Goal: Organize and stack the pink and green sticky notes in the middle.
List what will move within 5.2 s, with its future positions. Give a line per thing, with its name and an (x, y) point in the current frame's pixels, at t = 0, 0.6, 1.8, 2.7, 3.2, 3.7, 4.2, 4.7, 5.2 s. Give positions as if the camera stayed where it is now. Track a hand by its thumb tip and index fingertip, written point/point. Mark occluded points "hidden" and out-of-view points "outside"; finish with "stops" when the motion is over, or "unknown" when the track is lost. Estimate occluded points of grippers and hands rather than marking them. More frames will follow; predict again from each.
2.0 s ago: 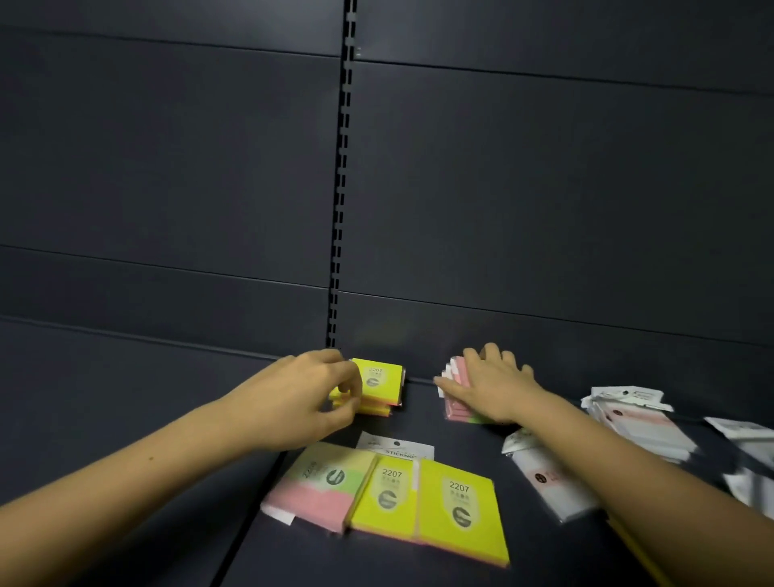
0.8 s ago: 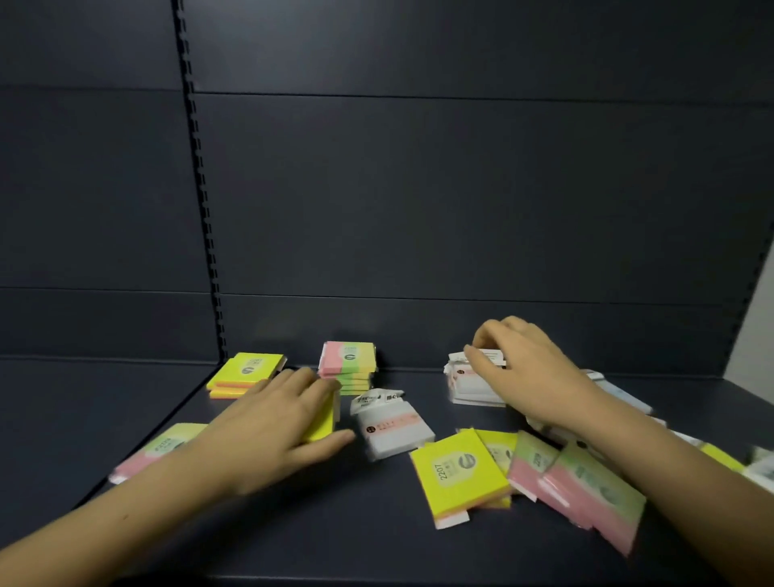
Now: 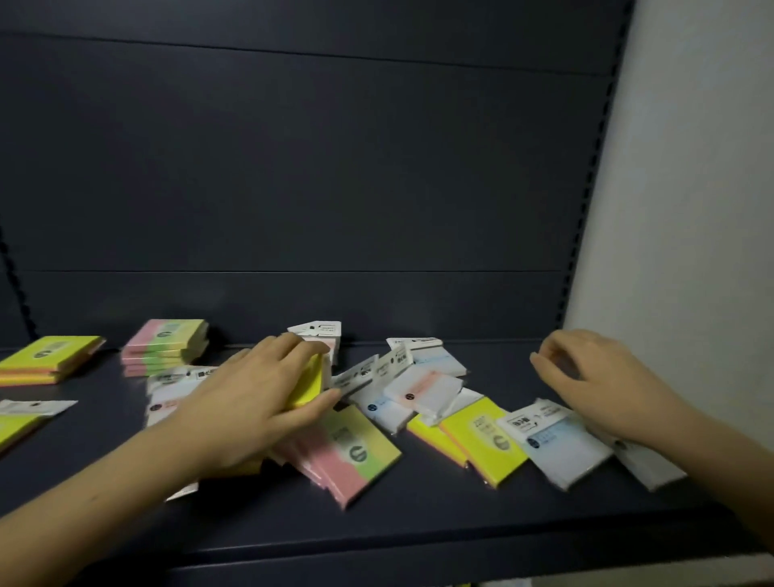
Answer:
yellow sticky note pack: (305, 381) (329, 378) (241, 349) (259, 337) (133, 338) outside outside (62, 344) (54, 346)
white sticky note pack with blue label: (558, 444) (538, 443) (427, 343) (409, 344) (422, 346) (435, 349) stops
left hand: (341, 392)/(336, 348) (360, 389)/(362, 344) (259, 372)/(288, 315) (292, 356)/(281, 297) (170, 378)/(149, 263) outside/(10, 352) outside (66, 363)/(88, 329) (57, 362)/(81, 323)
right hand: (530, 356)/(543, 371) (521, 469)/(492, 392) (414, 342)/(422, 331) (391, 347)/(414, 340) (344, 310)/(364, 301) (204, 331)/(232, 323) (112, 361)/(139, 349) (103, 369)/(130, 363) (92, 382)/(121, 370)

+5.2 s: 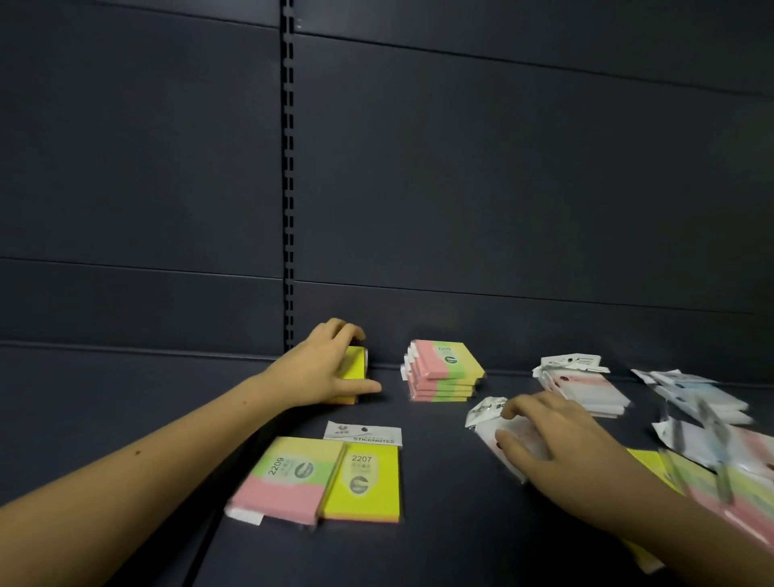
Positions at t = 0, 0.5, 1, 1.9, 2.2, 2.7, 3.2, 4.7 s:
yellow sticky note pack: (350, 364) (330, 362) stops
pink and green sticky note pack: (289, 478) (289, 478) (335, 464) (433, 435) (501, 420) (649, 381) (614, 363) (510, 354)
white sticky note pack with pink label: (508, 437) (508, 437) (508, 437) (498, 437) (515, 414) (640, 379) (598, 367) (573, 369)
left hand: (382, 386)/(364, 340) (356, 418)/(334, 396) (350, 460)/(318, 422) (458, 444)/(434, 420) (540, 432)/(500, 400) (719, 405)/(606, 346) (671, 395)/(581, 323) (567, 386)/(503, 327)
right hand: (493, 423)/(493, 407) (593, 409)/(593, 396) (626, 427)/(621, 422) (503, 489)/(483, 426) (523, 451)/(525, 419) (679, 409)/(660, 370) (619, 391)/(619, 358) (592, 364)/(580, 346)

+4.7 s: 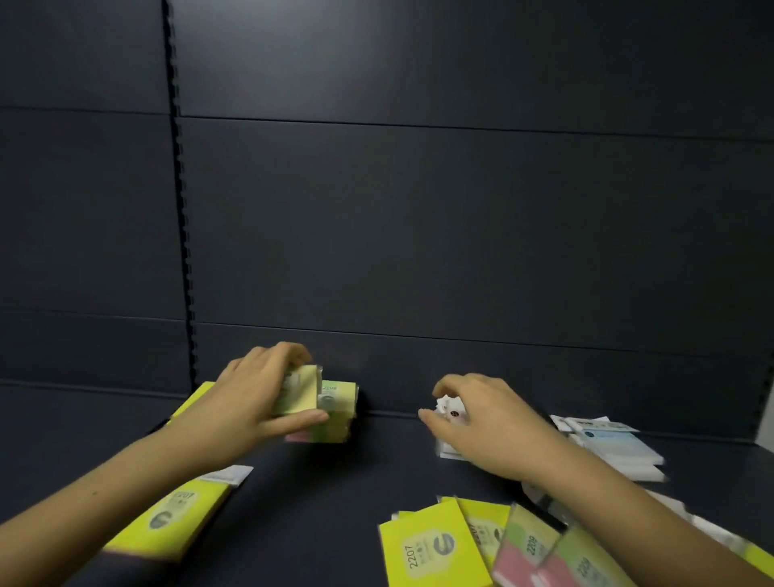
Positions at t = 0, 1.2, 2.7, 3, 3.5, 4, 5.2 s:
pink and green sticky note pack: (296, 390) (343, 391) (322, 389) stops
white sticky note pack with pink label: (456, 413) (474, 416) stops
yellow sticky note pack: (433, 551) (433, 551) (456, 560) (483, 529) (632, 513) outside (727, 497)
left hand: (331, 422)/(318, 364) (358, 406)/(352, 381) (526, 549)/(420, 494) (515, 512)/(481, 492) (652, 523)/(648, 499) outside (761, 540)/(697, 451)
right hand: (418, 404)/(430, 386) (415, 444)/(428, 434) (648, 494)/(641, 484) (707, 461)/(691, 451) outside outside outside

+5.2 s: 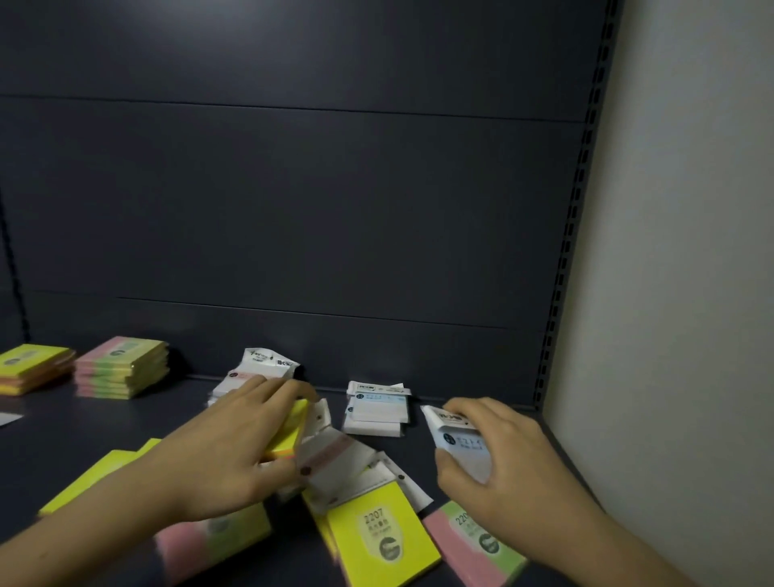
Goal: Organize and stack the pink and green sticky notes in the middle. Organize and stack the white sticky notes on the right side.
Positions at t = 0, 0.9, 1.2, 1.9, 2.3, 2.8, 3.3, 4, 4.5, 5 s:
yellow sticky note pack: (285, 428) (130, 371) (170, 373) (115, 371) (86, 347) (16, 338) (3, 341) (7, 349) (16, 357) outside
white sticky note pack with blue label: (461, 444) (329, 357) (356, 352) (358, 396) (366, 400) stops
left hand: (298, 463)/(326, 397) (135, 403)/(194, 333) (174, 398)/(216, 334) (124, 394)/(170, 332) (91, 393)/(138, 304) (3, 379)/(67, 311) (8, 361)/(38, 309) outside/(54, 334) outside/(58, 344) outside/(45, 326)
right hand: (440, 454)/(430, 398) (299, 359)/(323, 358) (334, 356)/(350, 356) (341, 401)/(363, 383) (305, 372)/(349, 343) (119, 370)/(184, 354) (44, 381)/(113, 369) outside/(18, 367) outside outside

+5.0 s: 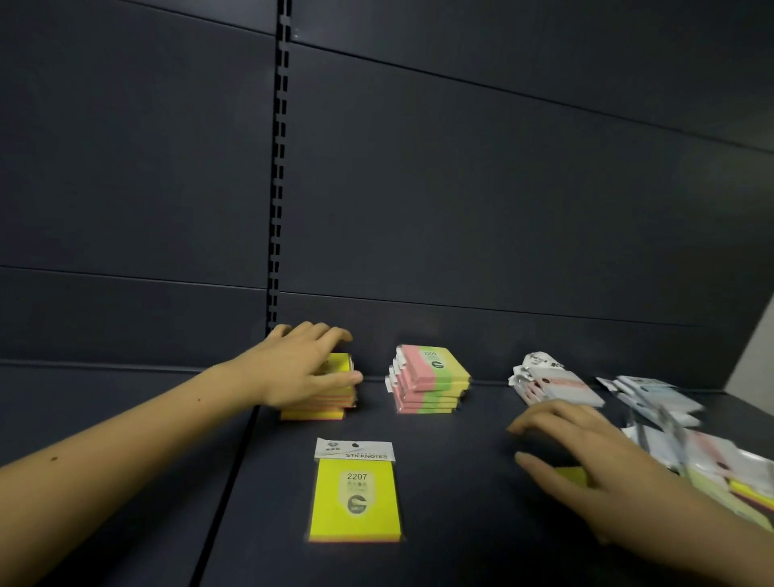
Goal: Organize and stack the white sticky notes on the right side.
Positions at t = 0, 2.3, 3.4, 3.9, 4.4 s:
yellow sticky note pack: (356, 496) (560, 463) (399, 437) (392, 428) (361, 364)
pink and green sticky note pack: hidden (712, 479) (423, 354) (422, 359) (436, 358)
left hand: (361, 376)/(352, 337) (649, 506)/(584, 379) (458, 467)/(424, 359) (449, 463)/(414, 361) (409, 391)/(374, 334)
right hand: (527, 477)/(503, 437) (725, 513)/(678, 437) (394, 372)/(419, 342) (394, 378)/(418, 347) (436, 366)/(453, 316)

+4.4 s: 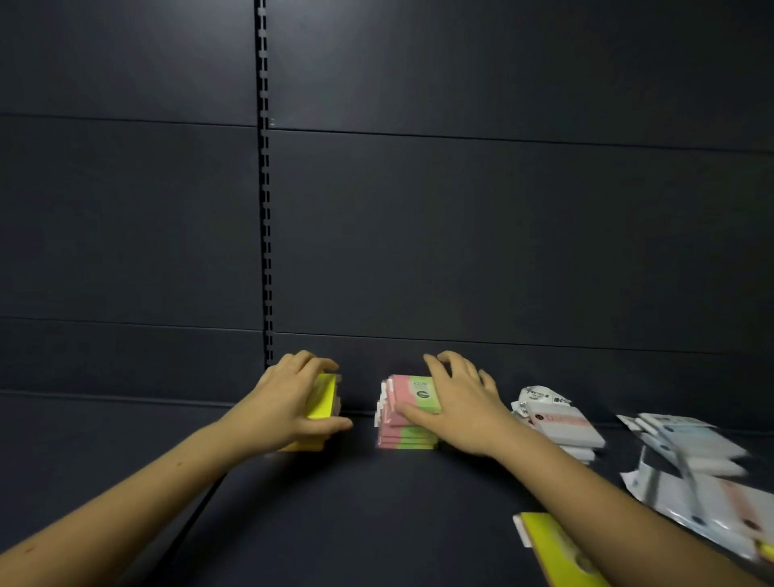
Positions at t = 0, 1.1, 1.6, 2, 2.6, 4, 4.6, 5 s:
white sticky note pack with pink label: (738, 506) (738, 506) (738, 506) (738, 506) (721, 514) (625, 408) (653, 407) (609, 403)
pink and green sticky note pack: (664, 561) (664, 561) (664, 561) (664, 561) (664, 561) (664, 561) (685, 555) (566, 463)
left hand: (353, 423)/(342, 369) (354, 406)/(339, 372) (465, 445)/(433, 418) (582, 474)/(538, 447) (729, 494)/(665, 462) (584, 470)/(554, 451) (738, 583)/(630, 486) (607, 493)/(547, 425)
right hand: (396, 400)/(426, 350) (558, 493)/(559, 459) (708, 465)/(690, 441) (745, 480)/(747, 489) (737, 534)/(680, 494) (619, 410)/(611, 394) (649, 407)/(642, 392) (604, 404)/(597, 387)

